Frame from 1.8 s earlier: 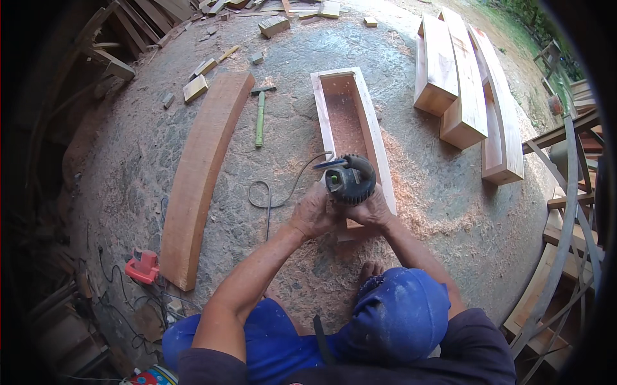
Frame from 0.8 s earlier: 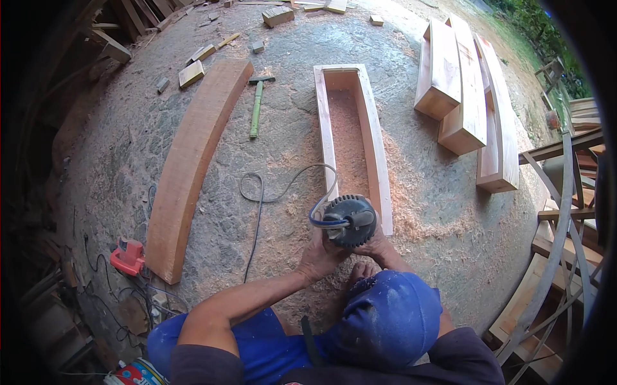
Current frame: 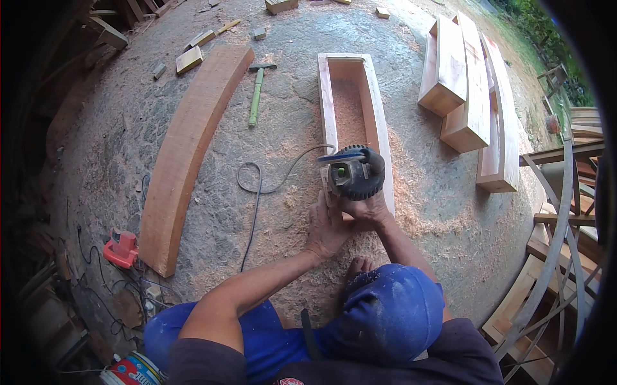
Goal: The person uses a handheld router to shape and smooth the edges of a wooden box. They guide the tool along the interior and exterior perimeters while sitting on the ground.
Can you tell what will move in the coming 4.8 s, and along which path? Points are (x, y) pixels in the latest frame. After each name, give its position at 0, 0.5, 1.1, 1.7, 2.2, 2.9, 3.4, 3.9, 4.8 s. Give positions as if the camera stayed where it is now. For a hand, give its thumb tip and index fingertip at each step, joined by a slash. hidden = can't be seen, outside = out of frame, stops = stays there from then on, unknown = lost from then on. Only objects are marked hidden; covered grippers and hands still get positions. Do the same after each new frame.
black corded handheld router: (355, 175) (354, 153) (349, 125) (351, 103) (347, 85) (334, 65) (331, 45) (476, 141) (510, 167)
open rectangular wooden box: (355, 137) (355, 134) (352, 137) (355, 138) (353, 140) (351, 135) (352, 133) (350, 136) (337, 141)
left hand: (365, 225)/(344, 191) (366, 224)/(336, 184) (361, 225)/(329, 185) (362, 226)/(328, 188) (361, 227)/(326, 190) (367, 225)/(330, 190) (367, 224)/(327, 190) (391, 127)/(347, 99) (315, 163)/(340, 135)
right hand: (329, 196)/(341, 158) (325, 175)/(349, 122) (321, 156)/(337, 118) (325, 135)/(341, 100) (322, 121)/(339, 85) (315, 98)/(330, 69) (323, 74)/(338, 48) (439, 126)/(472, 107) (459, 150)/(492, 130)

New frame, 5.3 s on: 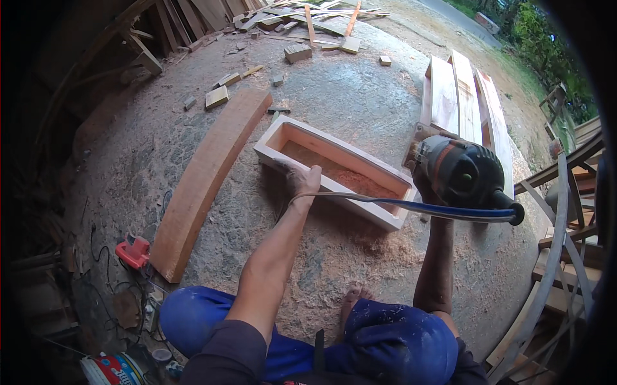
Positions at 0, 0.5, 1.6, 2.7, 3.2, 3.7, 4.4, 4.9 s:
black corded handheld router: (459, 171) (428, 136) (377, 118) (349, 104) (343, 113) (341, 124) (341, 108) (339, 99)
open rectangular wooden box: (335, 173) (342, 206) (344, 202) stops
left hand: (315, 168)/(280, 160) (333, 180)/(310, 146) (356, 154)/(356, 131) (336, 144)/(339, 124) (329, 155)/(330, 131) (338, 193)/(319, 163) (333, 190)/(320, 167) (332, 190)/(316, 164)
right hand: (415, 168)/(440, 141) (391, 154)/(407, 137) (352, 139)/(371, 115) (330, 127)/(345, 104) (325, 138)/(340, 111) (322, 152)/(337, 126) (324, 136)/(334, 111) (325, 121)/(332, 103)

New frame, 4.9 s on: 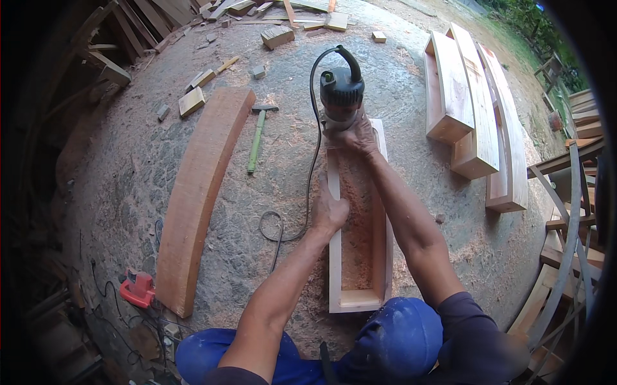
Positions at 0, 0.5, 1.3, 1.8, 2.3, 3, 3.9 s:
black corded handheld router: (341, 96) (341, 93) (350, 93) (370, 94) (386, 94) (391, 95) (395, 126)
right hand: (327, 124)/(333, 101) (324, 122)/(341, 94) (332, 124)/(352, 101) (344, 119)/(365, 102) (358, 120)/(381, 104) (362, 123)/(385, 102) (366, 150)/(389, 129)

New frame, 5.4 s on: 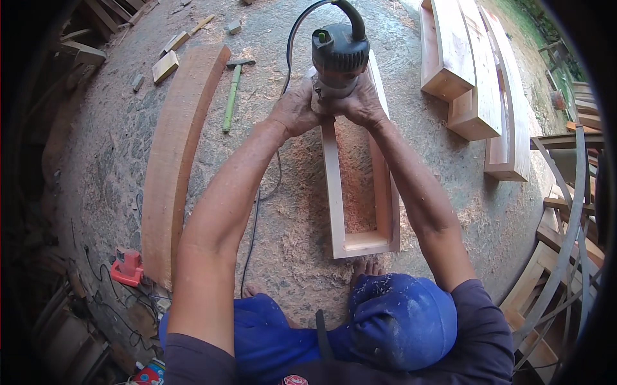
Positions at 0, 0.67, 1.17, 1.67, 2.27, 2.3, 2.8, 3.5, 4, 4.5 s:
black corded handheld router: (339, 60) (347, 160) (358, 223) (358, 242) (367, 240) (365, 237) (364, 197) (362, 165) (363, 135) (358, 108)
open rectangular wooden box: (358, 154) (358, 154) (358, 154) (358, 154) (365, 146) (360, 146) (355, 137) (357, 132) stops
left hand: (338, 119)/(328, 83) (341, 200)/(341, 162) (340, 244)/(342, 215) (326, 257)/(316, 220) (327, 246)/(331, 214) (328, 247)/(334, 213) (320, 240)/(322, 206) (348, 218)/(314, 186) (352, 221)/(322, 185) (355, 222)/(325, 184)
right hand: (319, 104)/(332, 61) (320, 191)/(342, 136) (330, 245)/(344, 202) (348, 264)/(340, 223) (340, 256)/(348, 217) (341, 255)/(349, 216) (333, 228)/(340, 193) (328, 195)/(334, 166) (329, 168)/(332, 140) (326, 146)/(335, 112)

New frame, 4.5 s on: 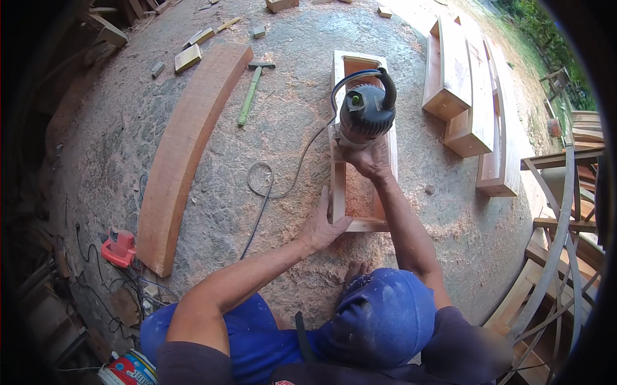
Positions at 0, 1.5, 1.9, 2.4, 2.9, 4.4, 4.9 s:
black corded handheld router: (365, 116) (353, 58) (348, 45) (347, 50) (447, 112) (422, 72) (383, 64)
open rectangular wooden box: (364, 139) (362, 140) (356, 137) (360, 137) (357, 134) (350, 167) (349, 168)
left hand: (354, 220)/(327, 184) (353, 223)/(328, 186) (356, 222)/(327, 185) (360, 220)/(331, 184) (406, 163)/(375, 127) (336, 163)/(300, 117) (359, 106)/(356, 66)
right hand: (333, 147)/(344, 118) (330, 91)/(346, 61) (327, 75)/(342, 48) (329, 78)/(345, 55) (406, 117)/(433, 91) (388, 94)/(407, 68) (356, 85)/(375, 60)

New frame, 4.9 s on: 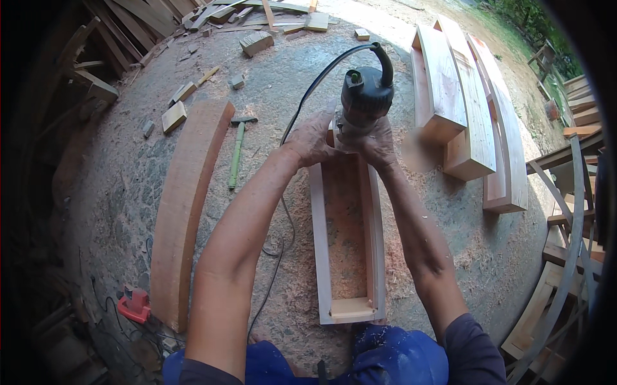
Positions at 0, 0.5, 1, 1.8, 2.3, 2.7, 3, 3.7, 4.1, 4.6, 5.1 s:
black corded handheld router: (364, 101) (368, 95) (349, 94) (317, 94) (320, 117) (314, 130) (321, 128) (319, 104) (319, 96) stops
left hand: (346, 153)/(337, 108) (348, 147)/(341, 117) (337, 148)/(334, 124) (315, 151)/(313, 120) (317, 169)/(312, 139) (324, 193)/(297, 167) (326, 209)/(306, 173) (330, 209)/(301, 176) (332, 209)/(303, 176) (330, 208)/(302, 175) (331, 207)/(307, 175)
right hand: (338, 133)/(355, 99) (345, 130)/(356, 98) (328, 129)/(341, 100) (304, 129)/(315, 97) (304, 154)/(316, 119) (299, 169)/(311, 129) (305, 168)/(318, 128) (304, 141)/(313, 109) (304, 131)/(313, 102) (301, 127)/(315, 97) (306, 126)/(327, 102)

